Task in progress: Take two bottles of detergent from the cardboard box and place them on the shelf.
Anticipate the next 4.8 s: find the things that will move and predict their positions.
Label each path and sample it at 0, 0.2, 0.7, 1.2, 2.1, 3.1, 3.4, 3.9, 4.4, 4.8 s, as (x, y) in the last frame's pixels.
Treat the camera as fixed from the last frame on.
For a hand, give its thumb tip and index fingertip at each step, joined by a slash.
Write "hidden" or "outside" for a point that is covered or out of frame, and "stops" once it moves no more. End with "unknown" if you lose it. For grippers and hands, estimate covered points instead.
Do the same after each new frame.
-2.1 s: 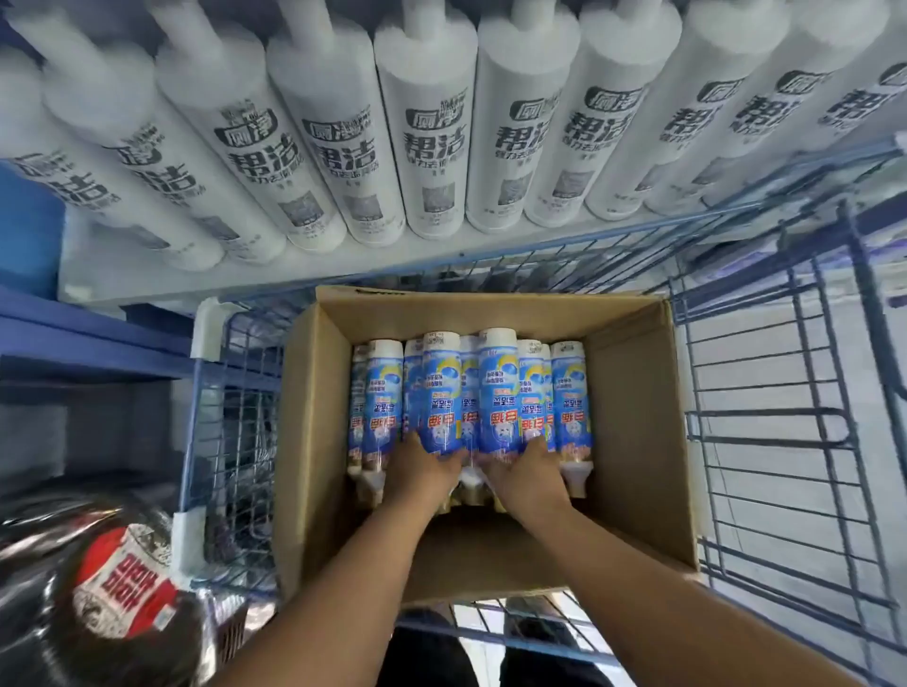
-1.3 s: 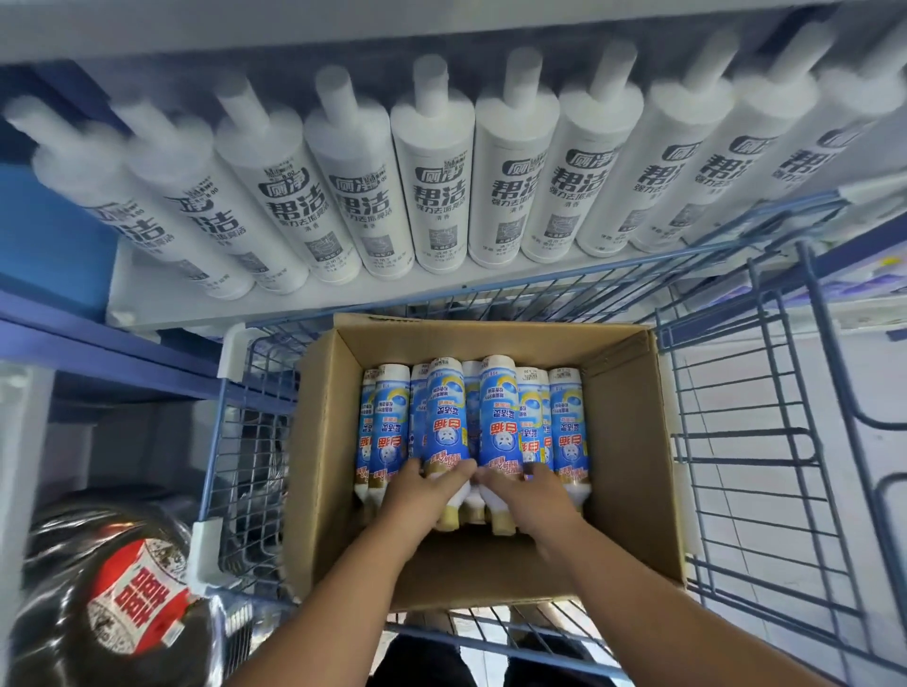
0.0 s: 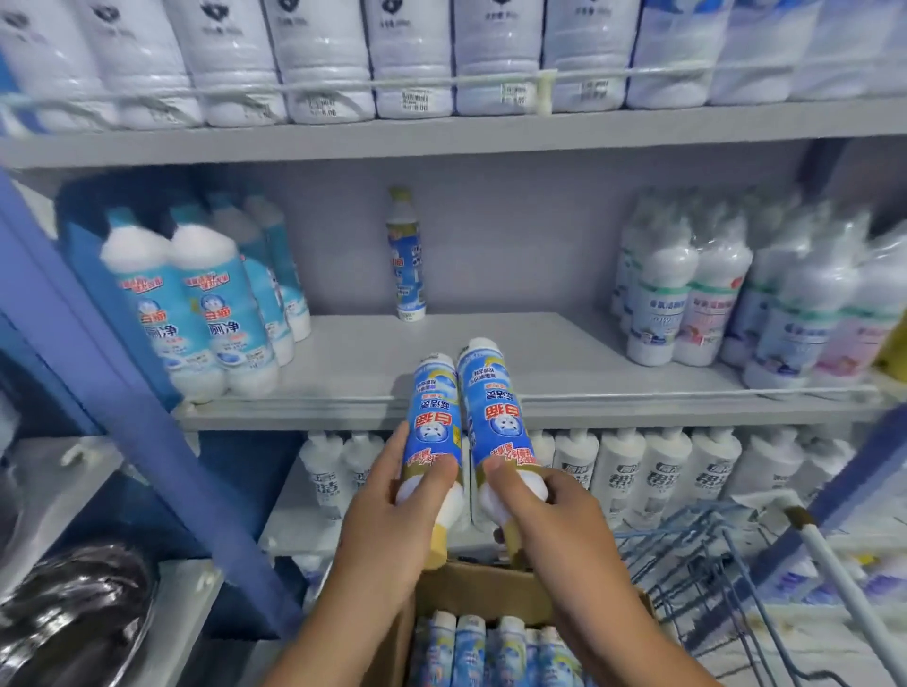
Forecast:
blue-label detergent bottle with gold cap: (434, 442) (411, 411) (407, 383) (406, 373) (416, 306) (427, 300) (429, 289) (438, 267) stops
blue-label detergent bottle with gold cap: (496, 432) (465, 405) (448, 380) (446, 368) (457, 303) (470, 302) (469, 289) (473, 269) (473, 261) (472, 260)
left hand: (450, 451)/(419, 414) (428, 422)/(410, 393) (419, 382)/(410, 365) (434, 447)/(419, 367) (423, 234)/(415, 284) (430, 344)/(428, 319) (431, 332)/(426, 309) (436, 301)/(429, 290) (448, 304)/(426, 286) (453, 313)/(427, 299)
right hand: (492, 455)/(498, 479) (462, 422)/(469, 447) (443, 387)/(464, 391) (428, 431)/(458, 361) (453, 226)/(452, 260) (457, 348)/(468, 322) (458, 334)/(469, 311) (464, 312)/(469, 292) (465, 304)/(469, 281) (463, 307)/(472, 279)

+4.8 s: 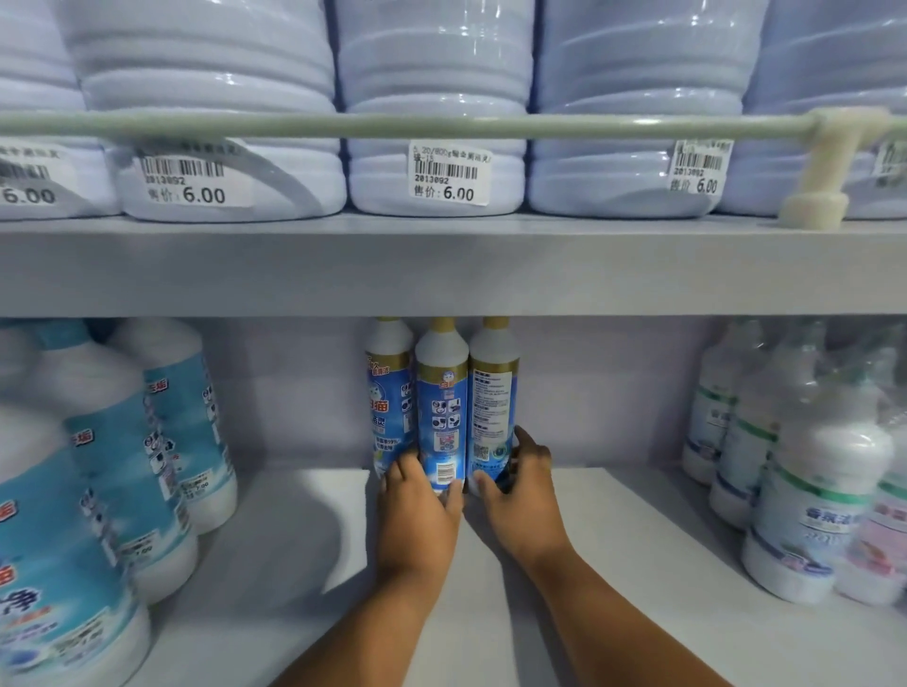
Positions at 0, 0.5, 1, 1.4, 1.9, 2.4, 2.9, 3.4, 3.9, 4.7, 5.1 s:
left hand: (462, 481)/(422, 458) (458, 478)/(424, 469) (444, 472)/(424, 465) (431, 468)/(420, 466) (394, 445)/(388, 411) (412, 438)/(390, 414) (409, 437)/(393, 413) (398, 477)/(386, 453) (449, 646)/(411, 556) outside outside
right hand: (478, 472)/(492, 431) (480, 467)/(484, 433) (477, 463)/(487, 432) (475, 458)/(492, 440) (476, 453)/(488, 429) (477, 454)/(489, 431) (477, 455)/(493, 427) (480, 490)/(512, 478) (543, 683)/(569, 568) outside outside

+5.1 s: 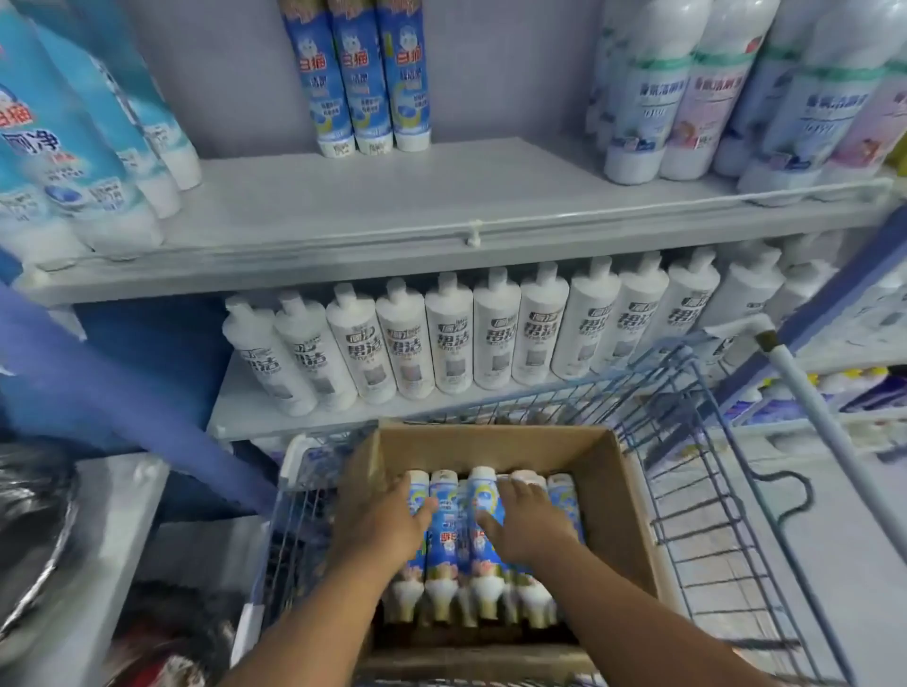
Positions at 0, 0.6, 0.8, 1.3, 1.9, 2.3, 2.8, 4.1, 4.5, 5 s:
blue-label detergent bottle with gold cap: (412, 545) (411, 532) (411, 536) (417, 535) (438, 535) (433, 485) (355, 254) (311, 161) (327, 150) (309, 25)
blue-label detergent bottle with gold cap: (485, 538) (481, 527) (480, 528) (477, 530) (491, 543) (501, 485) (449, 264) (373, 155) (379, 139) (369, 23)
left hand: (433, 492)/(409, 478) (429, 557)/(401, 568) (435, 572)/(402, 576) (436, 538)/(416, 566) (446, 547)/(441, 575) (447, 484)/(451, 508) (369, 268)/(376, 311) (357, 260)/(331, 159) (366, 232)/(338, 150) (333, 8)/(328, 22)
right hand: (478, 509)/(502, 474) (476, 561)/(492, 577) (467, 569)/(502, 579) (459, 547)/(471, 572) (480, 563)/(482, 584) (499, 508)/(483, 527) (462, 295)/(439, 329) (389, 280)/(399, 162) (386, 225)/(395, 155) (372, 9)/(377, 20)

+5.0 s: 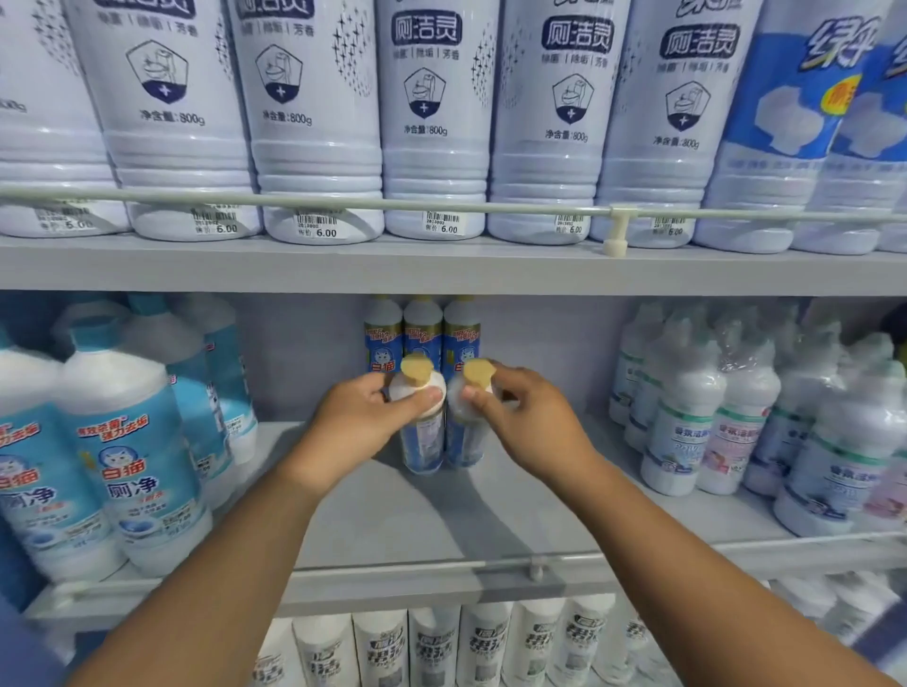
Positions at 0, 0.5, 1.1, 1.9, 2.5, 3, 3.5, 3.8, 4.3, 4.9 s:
blue-label detergent bottle with gold cap: (419, 415) (425, 387) (420, 375) (424, 372) (426, 374) stops
blue-label detergent bottle with gold cap: (469, 415) (467, 384) (462, 374) (466, 371) stops
left hand: (435, 390)/(425, 391) (440, 360)/(427, 367) (432, 423)/(412, 412) (433, 436)/(417, 416) (434, 437)/(417, 421) (444, 433)/(417, 419) (443, 435)/(416, 415) (439, 430)/(415, 412) (435, 432)/(416, 417) (443, 481)/(420, 431)
right hand: (466, 390)/(471, 402) (457, 331)/(460, 328) (452, 437)/(459, 403) (452, 431)/(462, 400) (452, 432)/(469, 399) (454, 430)/(470, 401) (451, 429)/(469, 404) (450, 429)/(468, 405) (450, 431)/(464, 406) (478, 484)/(495, 446)

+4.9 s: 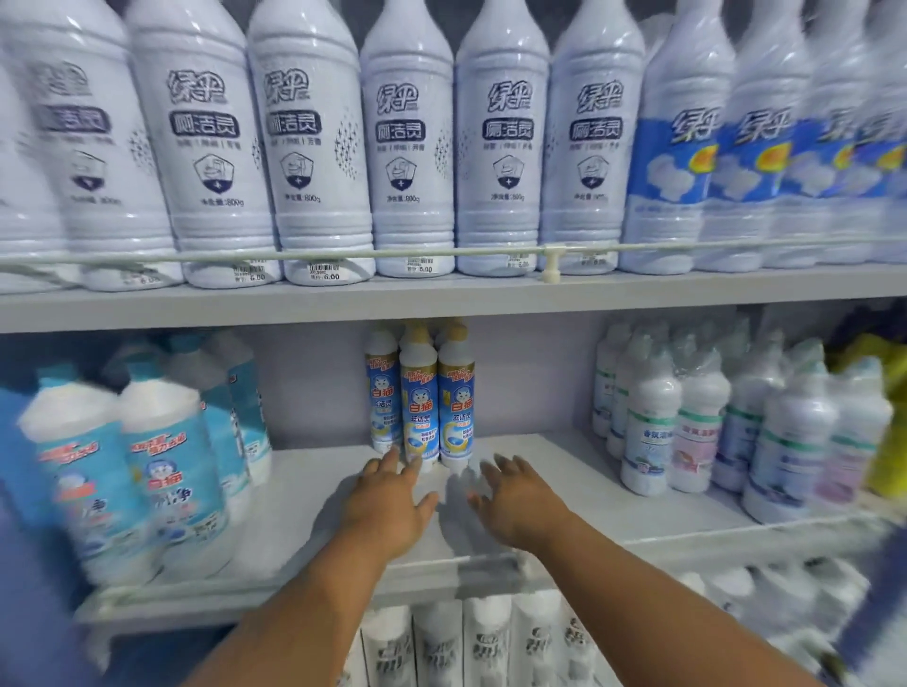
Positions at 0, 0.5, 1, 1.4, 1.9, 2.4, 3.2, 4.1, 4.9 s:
blue-label detergent bottle with gold cap: hidden hidden outside outside outside outside outside outside (463, 664)
blue-label detergent bottle with gold cap: hidden hidden outside outside outside outside outside outside (536, 669)
left hand: (436, 487)/(415, 445) (529, 610)/(489, 538) outside outside outside outside outside outside (486, 684)/outside
right hand: (469, 490)/(484, 457) (558, 624)/(562, 542) outside outside outside outside outside outside (543, 686)/outside

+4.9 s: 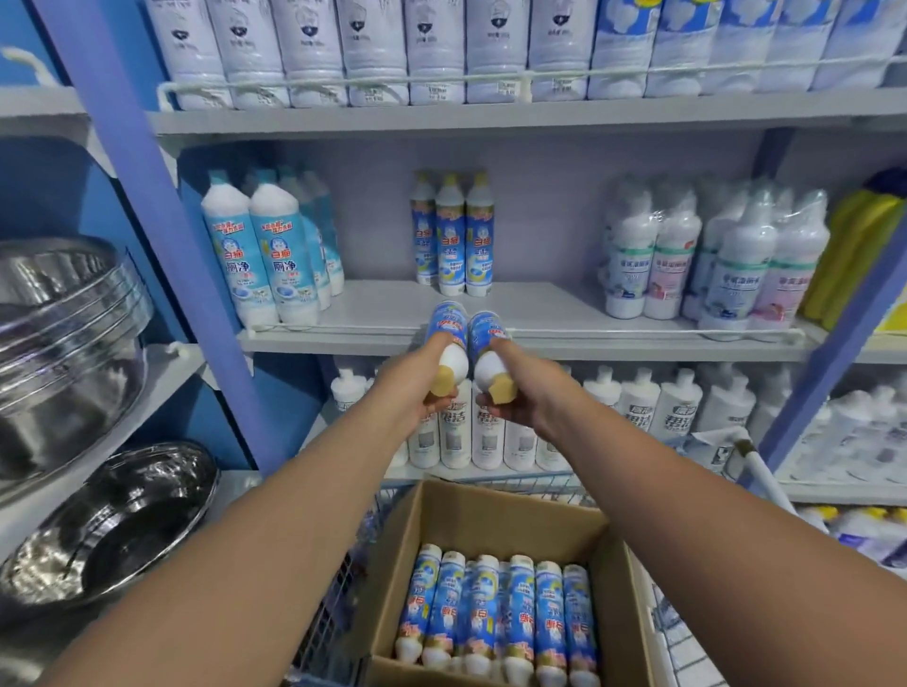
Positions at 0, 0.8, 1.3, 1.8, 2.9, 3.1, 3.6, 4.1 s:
blue-label detergent bottle with gold cap: (448, 344) (408, 307) (401, 305) (401, 297) (425, 248) (422, 245) (421, 238) (423, 237)
blue-label detergent bottle with gold cap: (490, 353) (440, 311) (435, 308) (435, 301) (461, 256) (461, 252) stops
left hand: (453, 332)/(453, 355) (407, 290)/(409, 316) (406, 305)/(404, 293) (412, 325)/(409, 285) (430, 280)/(425, 259) (428, 277)/(418, 260) (428, 281)/(411, 265) (430, 282)/(418, 270)
right hand: (485, 339)/(481, 363) (430, 296)/(430, 316) (417, 307)/(441, 290) (417, 323)/(429, 285) (443, 280)/(456, 269) (442, 276)/(456, 268) (440, 277)/(456, 271) (440, 287)/(455, 272)

